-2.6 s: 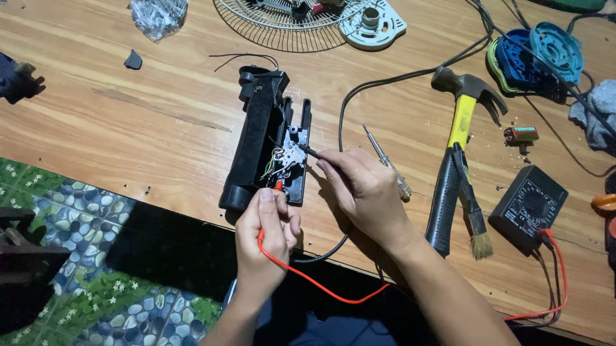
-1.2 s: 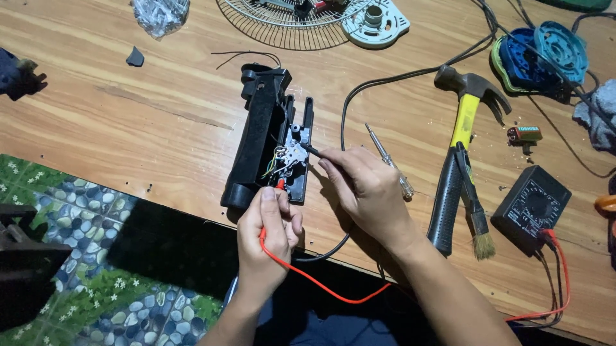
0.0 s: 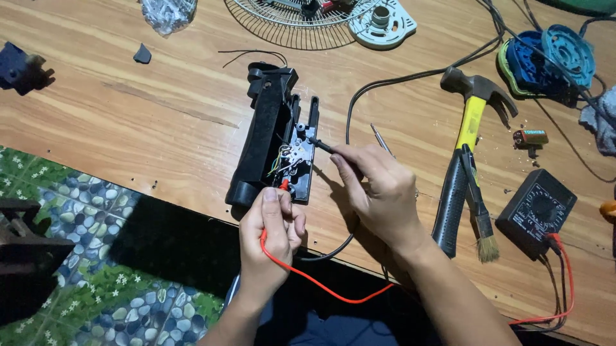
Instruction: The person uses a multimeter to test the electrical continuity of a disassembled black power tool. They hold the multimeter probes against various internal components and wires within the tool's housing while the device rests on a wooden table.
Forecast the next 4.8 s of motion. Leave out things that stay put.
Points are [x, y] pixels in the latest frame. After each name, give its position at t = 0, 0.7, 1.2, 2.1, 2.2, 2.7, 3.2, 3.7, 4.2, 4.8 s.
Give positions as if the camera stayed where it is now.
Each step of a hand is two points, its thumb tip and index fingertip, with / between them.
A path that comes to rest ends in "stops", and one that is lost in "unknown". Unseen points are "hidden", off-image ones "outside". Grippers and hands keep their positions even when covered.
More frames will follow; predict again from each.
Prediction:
left hand: [273, 192]/[293, 213] [280, 182]/[302, 201] [276, 184]/[299, 203] [269, 185]/[294, 207] [270, 184]/[294, 207] [272, 183]/[295, 206] [275, 184]/[297, 206] stops

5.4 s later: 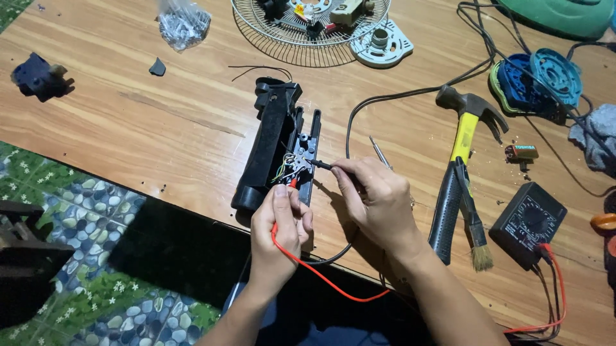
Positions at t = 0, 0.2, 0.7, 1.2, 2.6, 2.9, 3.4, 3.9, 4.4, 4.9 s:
black multimeter probe: [331, 167] [332, 167] [331, 167] [331, 167] [321, 167] [322, 165] stops
right hand: [336, 171]/[336, 168] [337, 171]/[335, 167] [336, 170]/[335, 167] [336, 170]/[336, 167] [330, 170]/[325, 169] [328, 167]/[325, 167] [327, 164]/[322, 164] [332, 162]/[328, 161] [326, 165]/[320, 163] [326, 164]/[320, 162]

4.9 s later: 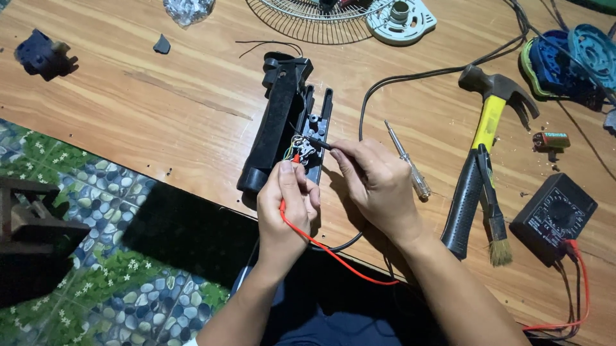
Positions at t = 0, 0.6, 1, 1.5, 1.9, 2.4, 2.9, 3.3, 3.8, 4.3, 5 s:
red multimeter probe: [295, 162] [292, 166] [298, 185] [298, 225] [272, 237] [268, 198] [262, 204] [264, 205] [278, 192] [278, 169] [284, 154]
black multimeter probe: [330, 147] [335, 145] [351, 139] [340, 240] [416, 262] [368, 128] [343, 131] [341, 141] [338, 140] [332, 135] [335, 135]
left hand: [284, 164]/[309, 185] [283, 169]/[308, 188] [299, 192]/[312, 211] [312, 239]/[313, 248] [251, 234]/[294, 228] [253, 201]/[269, 200] [272, 200]/[276, 208] [240, 204]/[271, 218] [260, 189]/[285, 204] [259, 165]/[287, 181] [267, 146]/[291, 166]
right hand: [337, 151]/[330, 148] [341, 146]/[335, 143] [354, 148]/[352, 137] [352, 258]/[348, 239] [417, 276]/[425, 265] [369, 137]/[370, 121] [349, 137]/[344, 123] [345, 146]/[341, 135] [341, 145]/[336, 136] stops

